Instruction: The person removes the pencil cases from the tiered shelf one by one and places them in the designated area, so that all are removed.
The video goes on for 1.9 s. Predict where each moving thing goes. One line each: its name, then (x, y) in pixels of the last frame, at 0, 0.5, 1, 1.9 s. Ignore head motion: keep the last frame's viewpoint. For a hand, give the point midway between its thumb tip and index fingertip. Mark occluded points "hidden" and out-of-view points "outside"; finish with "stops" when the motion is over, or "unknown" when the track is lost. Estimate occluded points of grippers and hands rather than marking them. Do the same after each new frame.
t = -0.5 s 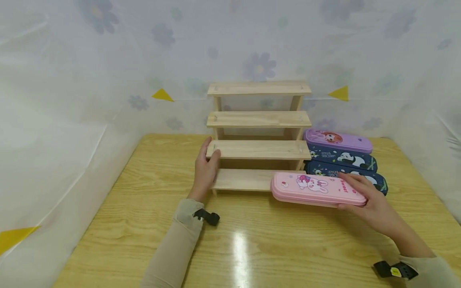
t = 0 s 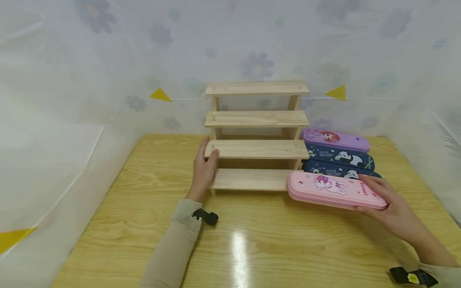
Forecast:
pink bunny pencil case: (336, 190) (353, 194) (358, 200) (352, 203)
right hand: (358, 191) (378, 196) (382, 200) (373, 203)

